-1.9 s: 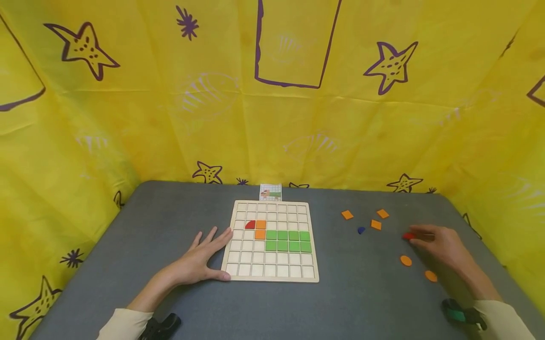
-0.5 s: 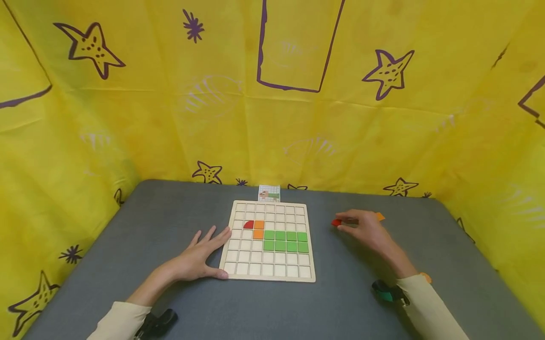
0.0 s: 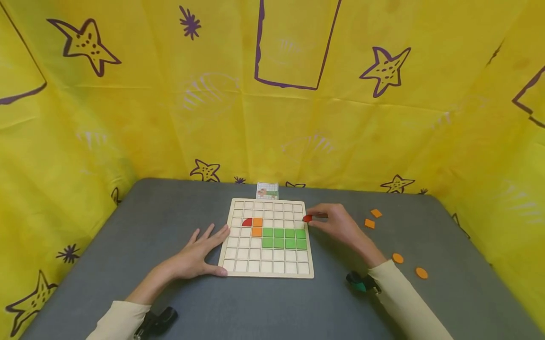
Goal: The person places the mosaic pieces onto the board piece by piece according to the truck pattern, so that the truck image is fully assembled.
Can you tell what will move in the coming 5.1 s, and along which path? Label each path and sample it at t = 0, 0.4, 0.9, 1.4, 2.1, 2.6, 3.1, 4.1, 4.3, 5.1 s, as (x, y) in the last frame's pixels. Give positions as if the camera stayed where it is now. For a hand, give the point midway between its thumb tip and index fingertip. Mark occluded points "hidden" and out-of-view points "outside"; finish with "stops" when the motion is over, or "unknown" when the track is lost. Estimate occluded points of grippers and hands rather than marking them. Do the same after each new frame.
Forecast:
red quarter-circle tile: (307, 218) (286, 221) (264, 227) (246, 230) (237, 231) stops
right hand: (305, 220) (283, 223) (261, 229) (241, 233) (231, 231) (229, 232) (230, 233) (248, 230) (257, 229) (300, 222)

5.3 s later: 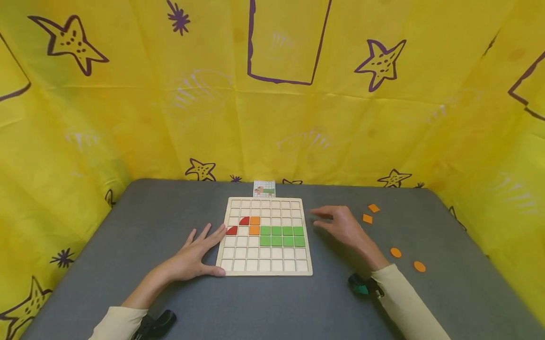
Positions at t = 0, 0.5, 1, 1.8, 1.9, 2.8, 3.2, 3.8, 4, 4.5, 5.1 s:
orange square tile: (368, 218) hidden hidden (367, 218) (366, 218) (351, 219) (343, 219) (326, 218) (316, 220) (303, 221) (281, 227)
right hand: (310, 219) (341, 215) (361, 214) (365, 219) (365, 219) (349, 220) (342, 221) (322, 220) (313, 222) (297, 224) (276, 230)

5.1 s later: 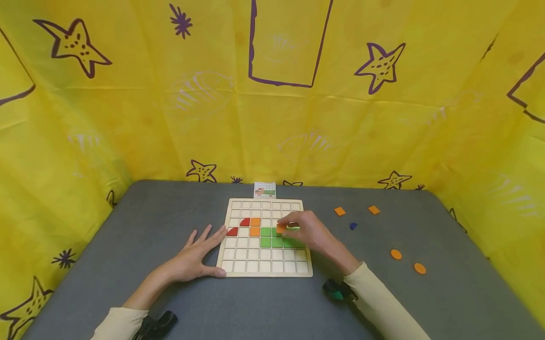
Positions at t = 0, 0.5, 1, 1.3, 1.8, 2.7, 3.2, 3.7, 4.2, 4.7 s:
orange square tile: (281, 229) (265, 235) (255, 241) stops
right hand: (276, 231) (260, 239) (249, 244) (247, 245) (250, 244) (288, 226) (322, 215) (336, 209) (338, 211) (334, 215)

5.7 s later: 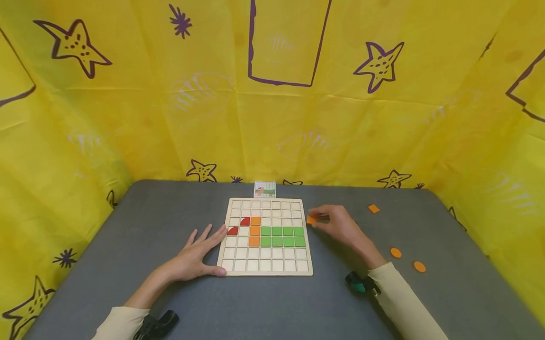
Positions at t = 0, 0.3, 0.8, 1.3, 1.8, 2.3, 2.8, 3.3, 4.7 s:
orange square tile: (312, 220) (304, 221) (281, 227) (265, 234) (253, 239) (245, 240) stops
right hand: (308, 221) (299, 222) (275, 229) (260, 237) (247, 241) (238, 242) (236, 244) (238, 241) (317, 217)

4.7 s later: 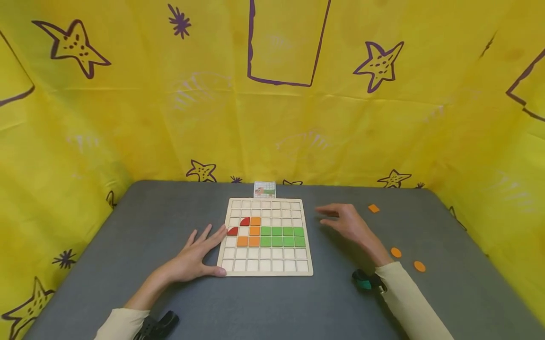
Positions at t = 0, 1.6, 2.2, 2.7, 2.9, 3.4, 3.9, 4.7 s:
orange square tile: (373, 208) (372, 210) (371, 213) (359, 215) (347, 217) (326, 219) (304, 222) (270, 227)
right hand: (317, 217) (372, 210) (372, 212) (358, 214) (347, 220) (325, 221) (302, 224) (266, 230)

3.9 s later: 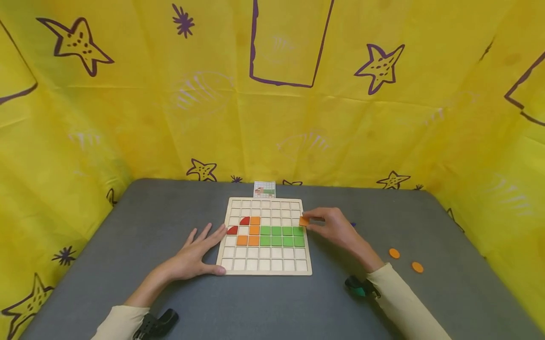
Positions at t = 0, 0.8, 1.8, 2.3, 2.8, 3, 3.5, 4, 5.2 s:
orange square tile: (304, 222) (270, 226) (233, 238) stops
right hand: (301, 224) (266, 230) (226, 241) (226, 241) (225, 243) (226, 241) (242, 236) (271, 227) (346, 219)

